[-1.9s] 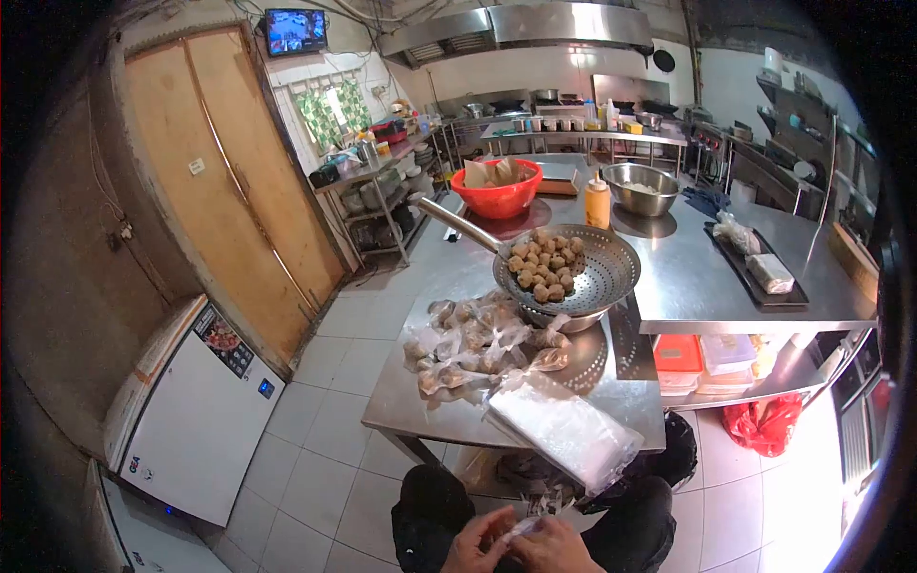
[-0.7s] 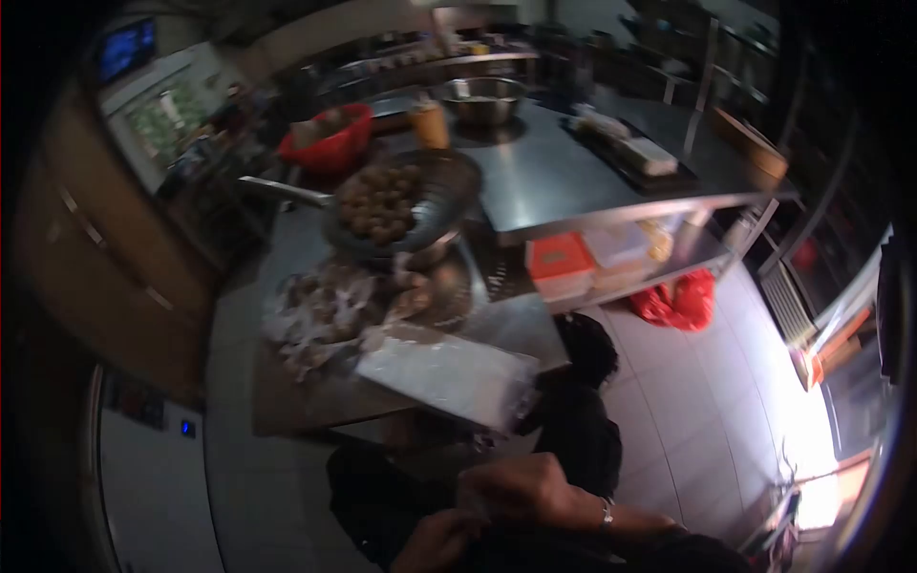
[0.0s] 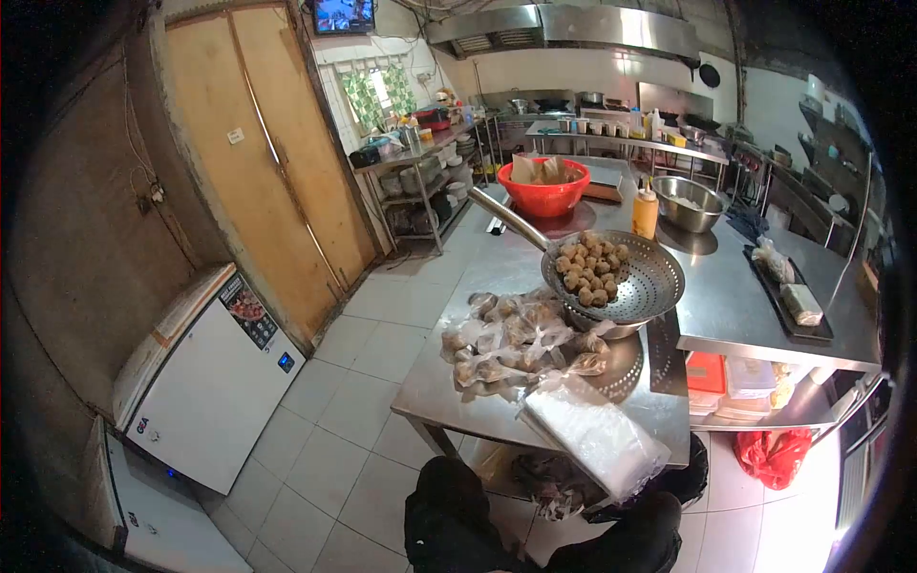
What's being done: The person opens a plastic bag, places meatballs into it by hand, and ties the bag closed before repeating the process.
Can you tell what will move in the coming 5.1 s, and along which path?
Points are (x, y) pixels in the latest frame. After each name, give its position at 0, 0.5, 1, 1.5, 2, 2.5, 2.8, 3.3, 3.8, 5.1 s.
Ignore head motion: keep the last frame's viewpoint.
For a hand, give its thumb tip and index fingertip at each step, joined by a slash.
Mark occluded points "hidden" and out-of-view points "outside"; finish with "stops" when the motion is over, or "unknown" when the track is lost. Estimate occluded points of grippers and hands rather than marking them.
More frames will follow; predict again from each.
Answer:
small clear plastic bag with meatball: hidden hidden hidden (538, 518) (520, 537) (520, 552) (522, 567) (520, 559) (529, 565) hidden
left hand: outside outside outside/(549, 571) (514, 515)/(519, 515) (515, 539)/(518, 534) (509, 562)/(516, 549) (512, 565)/(523, 554) (521, 542)/(523, 535) (529, 554)/(526, 539) (575, 380)/(587, 362)
right hand: outside outside outside (528, 546)/(528, 532) (532, 561)/(523, 544) (526, 558)/(528, 539) (527, 562)/(530, 541) (533, 555)/(537, 539) (543, 556)/(544, 549) (648, 490)/(653, 477)

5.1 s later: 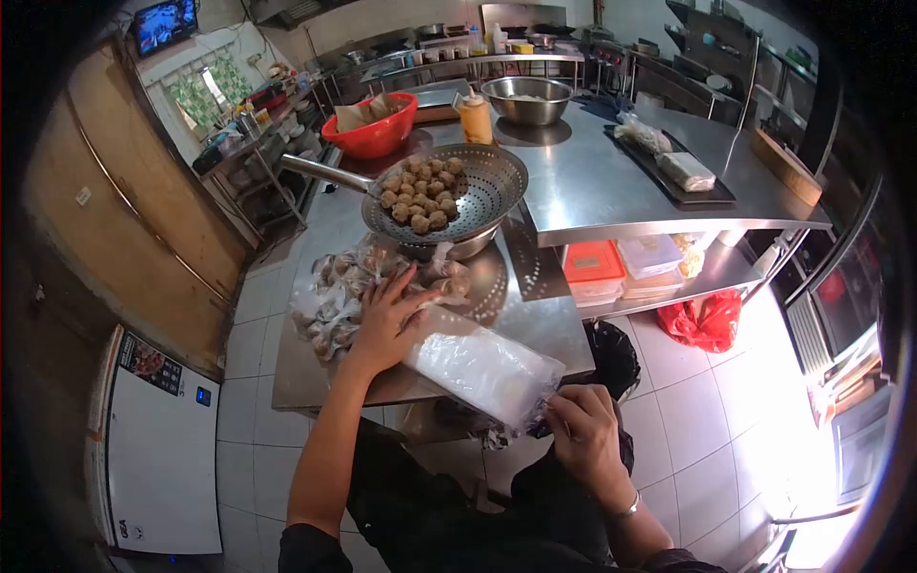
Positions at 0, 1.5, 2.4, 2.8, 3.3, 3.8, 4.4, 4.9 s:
small clear plastic bag: hidden (503, 479) (418, 513) (445, 495) (447, 498) (453, 474) (462, 468) (453, 478)
brown meatball: hidden hidden hidden (438, 185) (465, 489) (483, 470) (465, 494) hidden
left hand: (430, 317)/(438, 293) (451, 492)/(457, 489) (396, 524)/(400, 527) (410, 503)/(414, 505) (439, 499)/(439, 501) (449, 495)/(446, 488) (468, 500)/(457, 469) (466, 497)/(459, 468)
right hand: (553, 412)/(552, 398) (545, 442)/(549, 409) (439, 235)/(442, 211) (434, 195)/(436, 183) (452, 501)/(454, 476) (471, 476)/(477, 456) (457, 495)/(467, 473) (453, 493)/(456, 473)

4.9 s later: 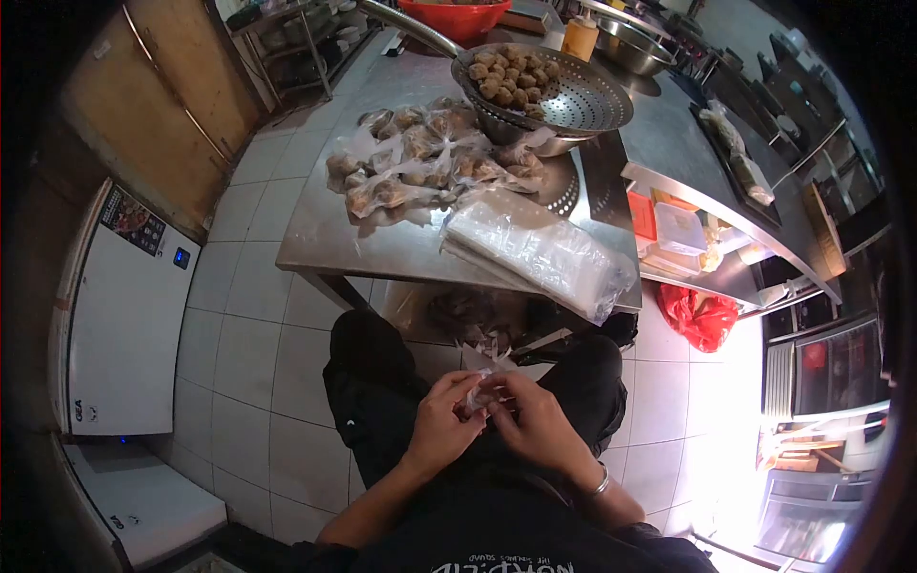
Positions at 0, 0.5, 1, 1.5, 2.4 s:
small clear plastic bag: (480, 384) (473, 405) (484, 424) (514, 394) (242, 404)
left hand: (482, 409)/(481, 374) (474, 422)/(475, 382) (475, 463)/(479, 458) (482, 435)/(481, 435) (240, 409)/(244, 420)
right hand: (486, 401)/(491, 379) (499, 422)/(486, 403) (485, 447)/(492, 437) (491, 451)/(469, 412) (236, 391)/(258, 380)

